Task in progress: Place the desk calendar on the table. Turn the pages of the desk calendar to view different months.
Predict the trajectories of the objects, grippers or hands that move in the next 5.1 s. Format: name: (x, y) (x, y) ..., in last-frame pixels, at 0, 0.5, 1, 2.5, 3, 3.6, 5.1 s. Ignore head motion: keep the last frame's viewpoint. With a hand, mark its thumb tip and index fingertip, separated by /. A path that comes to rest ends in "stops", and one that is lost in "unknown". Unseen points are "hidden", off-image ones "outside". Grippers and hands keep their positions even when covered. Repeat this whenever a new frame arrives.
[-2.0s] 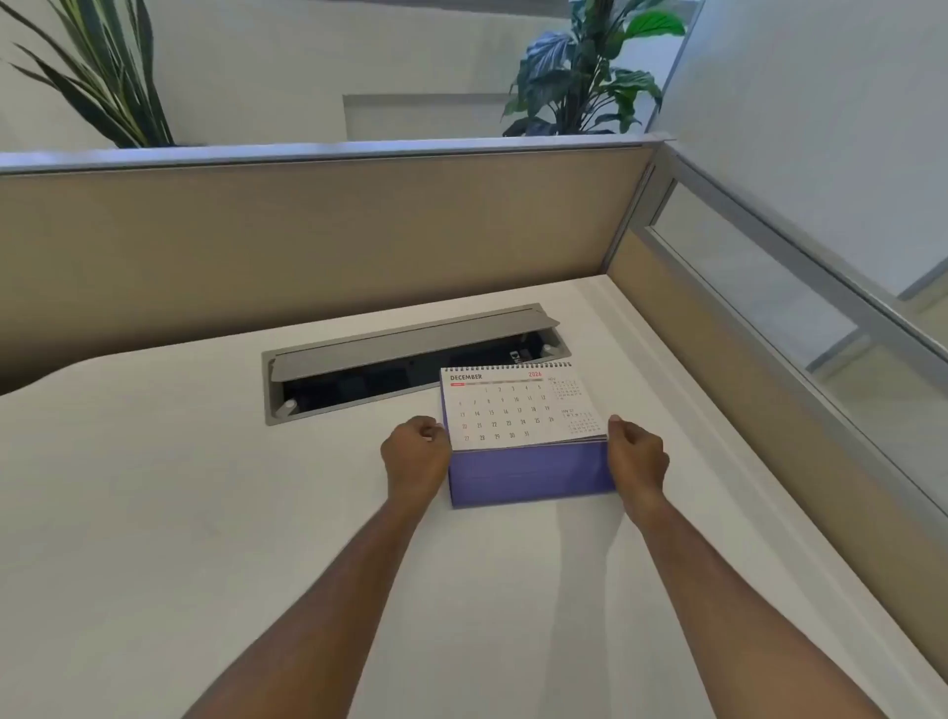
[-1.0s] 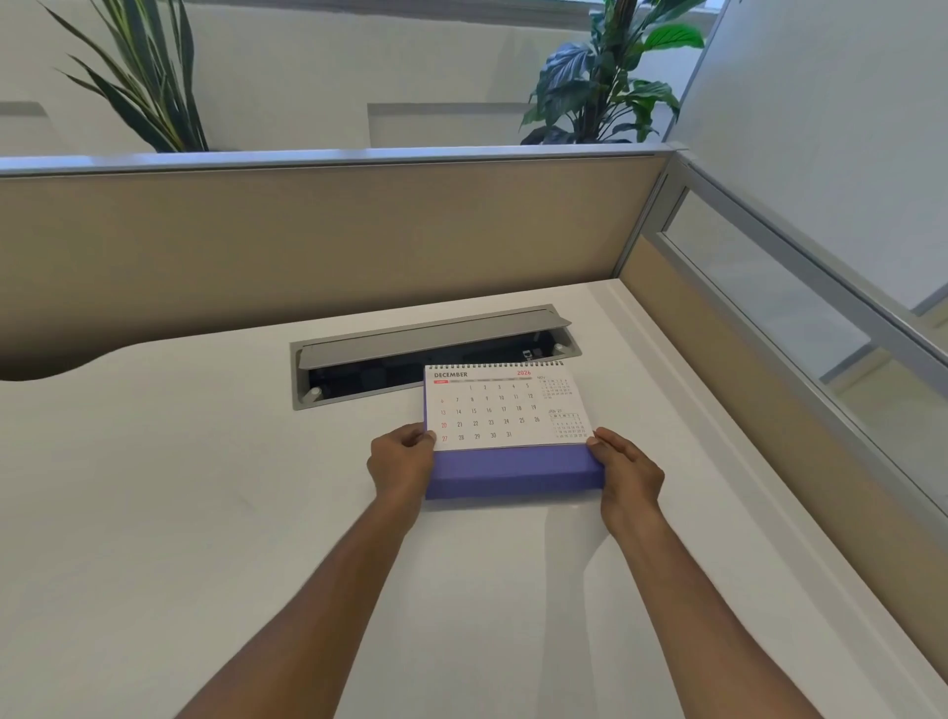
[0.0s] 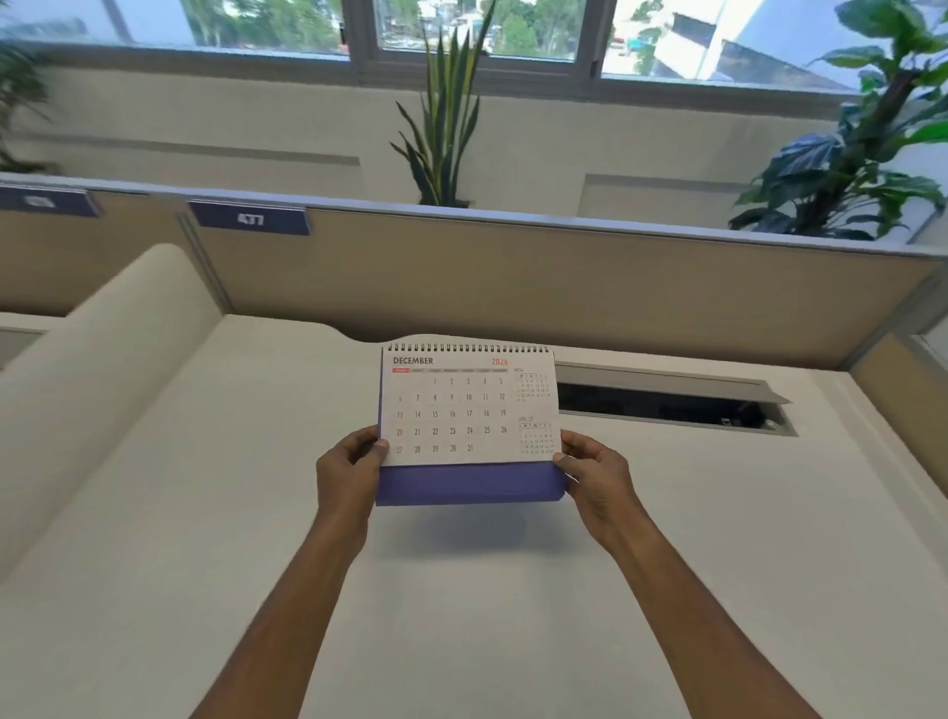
spiral desk calendar with purple base: (470, 424) (378, 435) (363, 457) (376, 480) (375, 481) (371, 472) (369, 473)
left hand: (379, 443)/(382, 431) (289, 480)/(302, 463) (255, 488)/(292, 486) (277, 514)/(307, 522) (264, 509)/(307, 504) (276, 503)/(310, 491) (281, 546)/(279, 531)
right hand: (552, 458)/(550, 437) (455, 453)/(457, 439) (440, 471)/(440, 456) (453, 495)/(440, 480) (464, 500)/(444, 480) (460, 495)/(449, 464) (453, 485)/(452, 476)

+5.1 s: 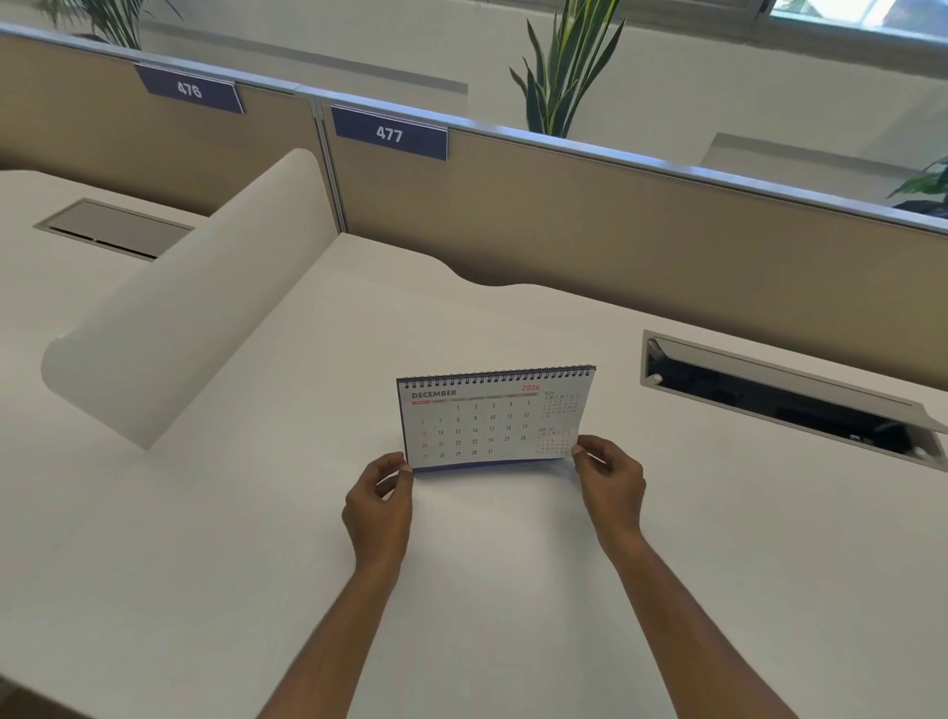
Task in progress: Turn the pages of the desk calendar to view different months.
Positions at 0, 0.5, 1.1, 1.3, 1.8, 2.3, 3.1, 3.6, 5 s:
left hand: (405, 471)/(405, 457) (424, 470)/(412, 471) (426, 482)/(417, 479) (423, 482)/(416, 473) (423, 487)/(408, 470) (388, 470)/(381, 428) (405, 382)/(400, 371) (402, 359)/(397, 364) (390, 452)/(398, 446)
right hand: (576, 449)/(576, 440) (572, 452)/(577, 448) (569, 463)/(581, 458) (568, 462)/(579, 457) (578, 465)/(585, 460) (623, 448)/(606, 452) (600, 367)/(600, 361) (579, 347)/(581, 352) (579, 445)/(576, 440)

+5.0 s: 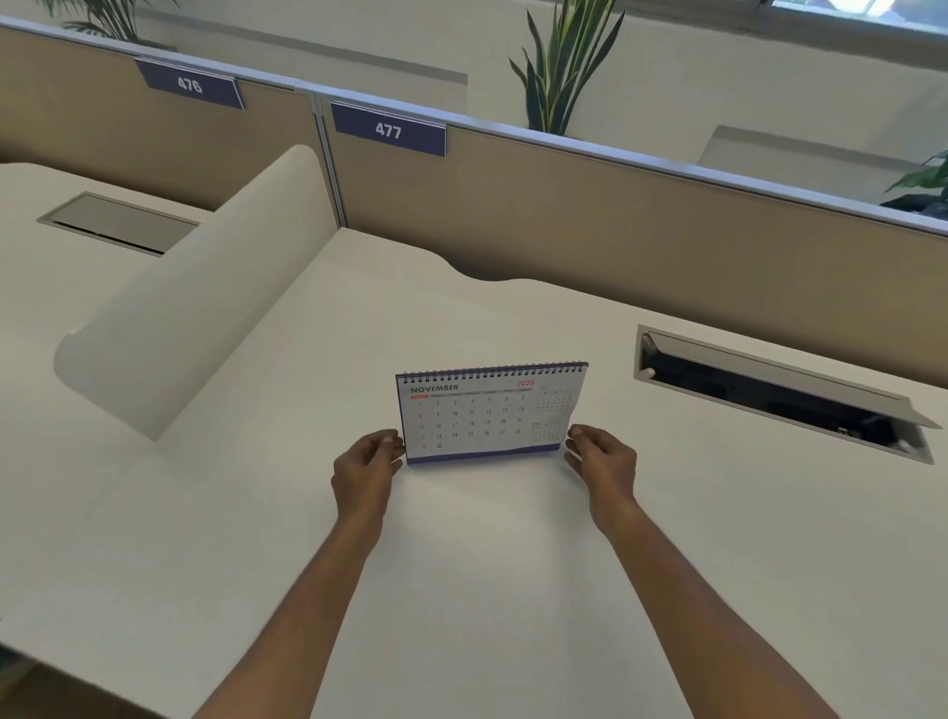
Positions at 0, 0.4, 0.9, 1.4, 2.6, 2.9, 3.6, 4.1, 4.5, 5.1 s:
left hand: (390, 444)/(397, 438) (408, 461)/(407, 452) (421, 465)/(408, 468) (422, 471)/(411, 472) (405, 474)/(399, 460) (395, 467)/(392, 446) (394, 422)/(396, 405) (400, 354)/(392, 339) (399, 354)/(396, 359) (398, 354)/(404, 372)
right hand: (572, 437)/(570, 432) (567, 447)/(569, 442) (567, 455)/(575, 454) (573, 457)/(580, 454) (583, 456)/(585, 446) (599, 448)/(596, 439) (613, 405)/(607, 389) (598, 349)/(595, 345) (585, 344)/(583, 345) (583, 347)/(573, 362)

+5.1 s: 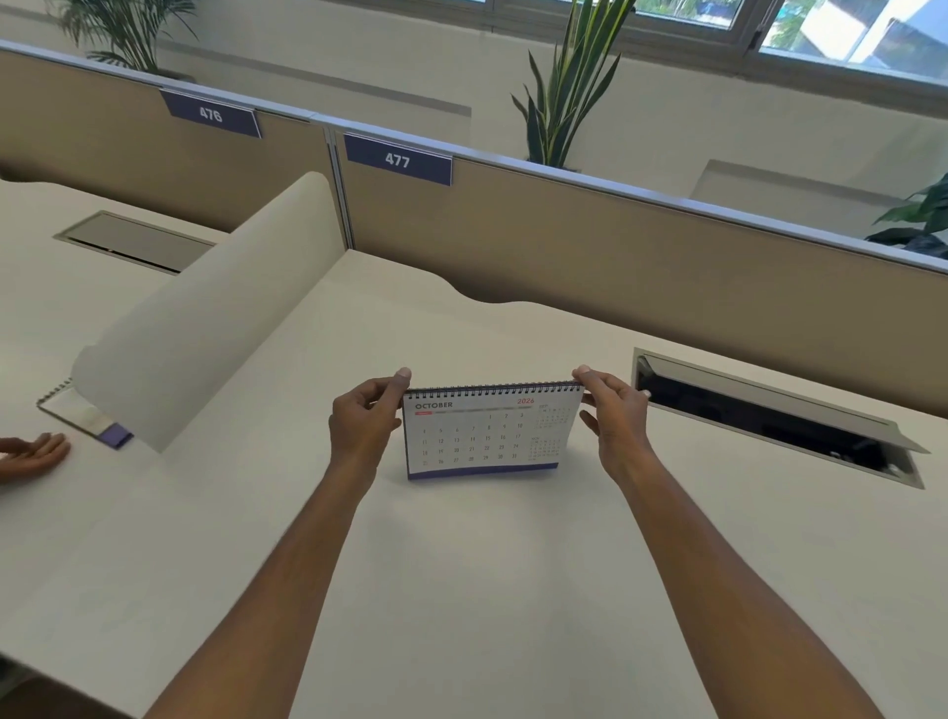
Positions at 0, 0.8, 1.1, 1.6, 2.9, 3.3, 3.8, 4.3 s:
left hand: (404, 371)/(408, 388) (388, 454)/(392, 448) (405, 473)/(404, 462) (422, 477)/(406, 473) (420, 491)/(407, 480) (415, 493)/(409, 483) (418, 484)/(396, 468) (389, 442)/(395, 430)
right hand: (581, 367)/(571, 381) (575, 452)/(574, 444) (564, 461)/(566, 452) (562, 465)/(570, 464) (576, 470)/(585, 464) (583, 469)/(586, 464) (603, 454)/(601, 447) (611, 433)/(596, 426)

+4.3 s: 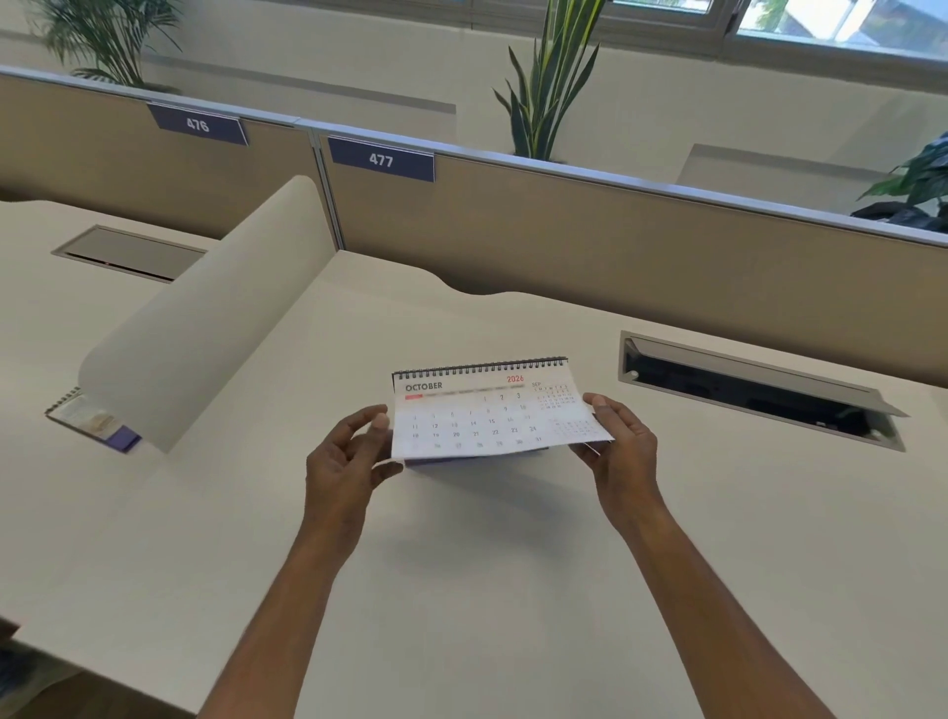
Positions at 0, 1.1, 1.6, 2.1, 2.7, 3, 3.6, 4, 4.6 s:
left hand: (382, 425)/(387, 414) (394, 361)/(389, 358) (393, 359)/(394, 369) (391, 362)/(396, 384) (403, 455)/(405, 443) (411, 458)/(406, 450) (415, 464)/(413, 455) (424, 463)/(411, 459) (411, 472)/(409, 459)
right hand: (593, 407)/(579, 402) (569, 343)/(565, 343) (568, 348)/(561, 358) (570, 349)/(559, 368) (558, 434)/(560, 421) (553, 438)/(557, 428) (550, 441)/(555, 434) (553, 440)/(561, 435) (571, 443)/(573, 440)

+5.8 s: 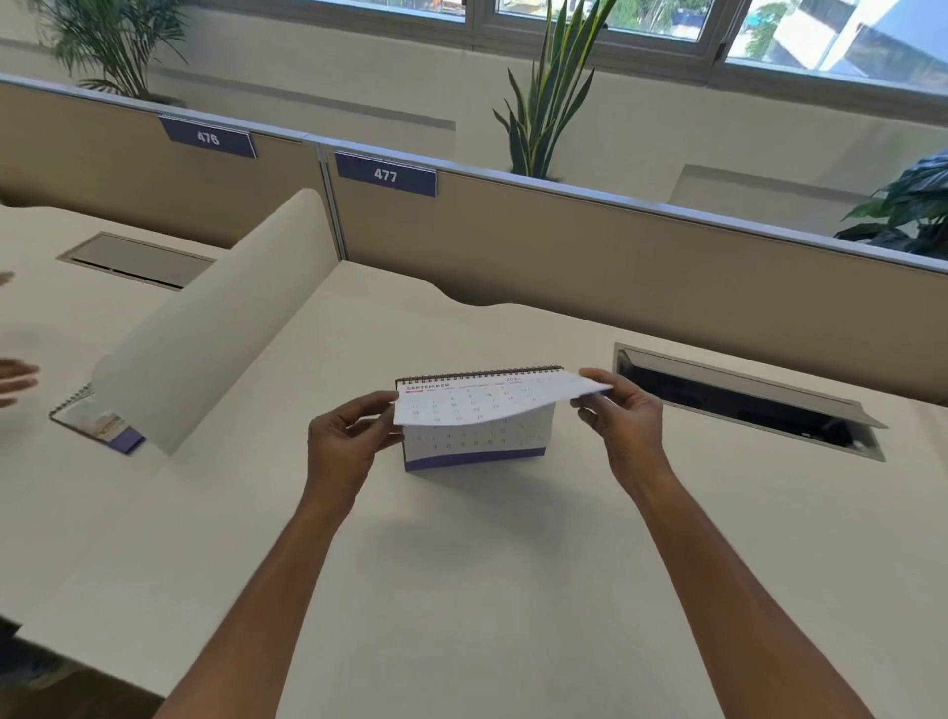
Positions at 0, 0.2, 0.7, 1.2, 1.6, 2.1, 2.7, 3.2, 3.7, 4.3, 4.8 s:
left hand: (394, 409)/(396, 396) (395, 384)/(393, 376) (398, 362)/(394, 361) (397, 358)/(402, 375) (396, 364)/(405, 382) (399, 456)/(404, 447) (418, 460)/(408, 463) (418, 473)/(406, 472) (410, 475)/(406, 475) (397, 465)/(393, 463) (395, 427)/(393, 414)
right hand: (577, 385)/(578, 374) (575, 363)/(574, 360) (563, 351)/(559, 351) (560, 354)/(555, 363) (568, 351)/(553, 375) (556, 445)/(555, 435) (547, 449)/(552, 447) (551, 453)/(560, 449) (558, 454)/(562, 453) (567, 442)/(561, 438) (588, 403)/(567, 407)

